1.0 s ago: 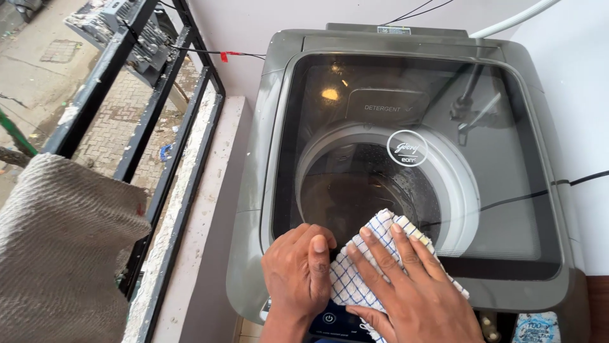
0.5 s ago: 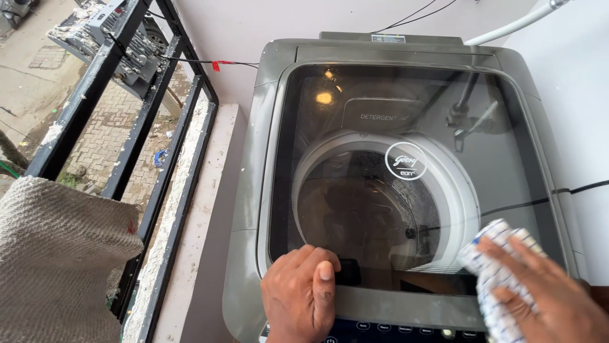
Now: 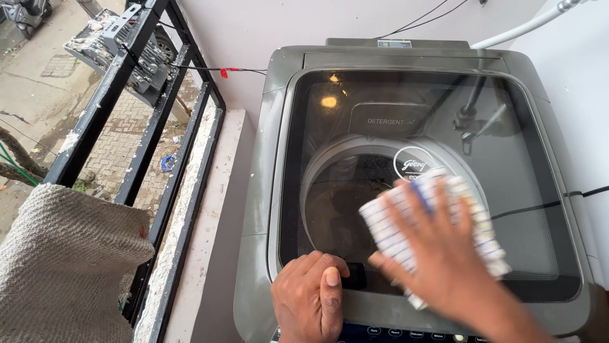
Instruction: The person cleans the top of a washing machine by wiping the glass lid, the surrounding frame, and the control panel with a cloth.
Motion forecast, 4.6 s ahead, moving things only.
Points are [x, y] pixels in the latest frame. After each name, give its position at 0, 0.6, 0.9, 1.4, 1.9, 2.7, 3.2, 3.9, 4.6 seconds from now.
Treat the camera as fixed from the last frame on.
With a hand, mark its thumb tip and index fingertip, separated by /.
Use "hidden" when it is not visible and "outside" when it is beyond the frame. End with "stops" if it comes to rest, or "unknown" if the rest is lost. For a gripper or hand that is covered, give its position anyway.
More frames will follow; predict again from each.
white and blue checkered cloth: [431, 233] [504, 219] [484, 248] [440, 251] [460, 219] [496, 179] [451, 96] [541, 146] [523, 105]
left hand: [331, 265]/[340, 279] [324, 256]/[337, 275] [324, 251]/[338, 271] [361, 232]/[348, 235] [493, 247]/[487, 183] [535, 202]/[523, 151] [488, 106]/[464, 68] [578, 154]/[564, 125] [560, 112]/[543, 87]
right hand: [383, 254]/[395, 194] [467, 223]/[485, 183] [446, 255]/[459, 202] [488, 253]/[491, 224] [552, 244]/[558, 223] [576, 251]/[580, 230] [566, 254]/[568, 230] [558, 264]/[557, 243] [560, 264]/[557, 245]

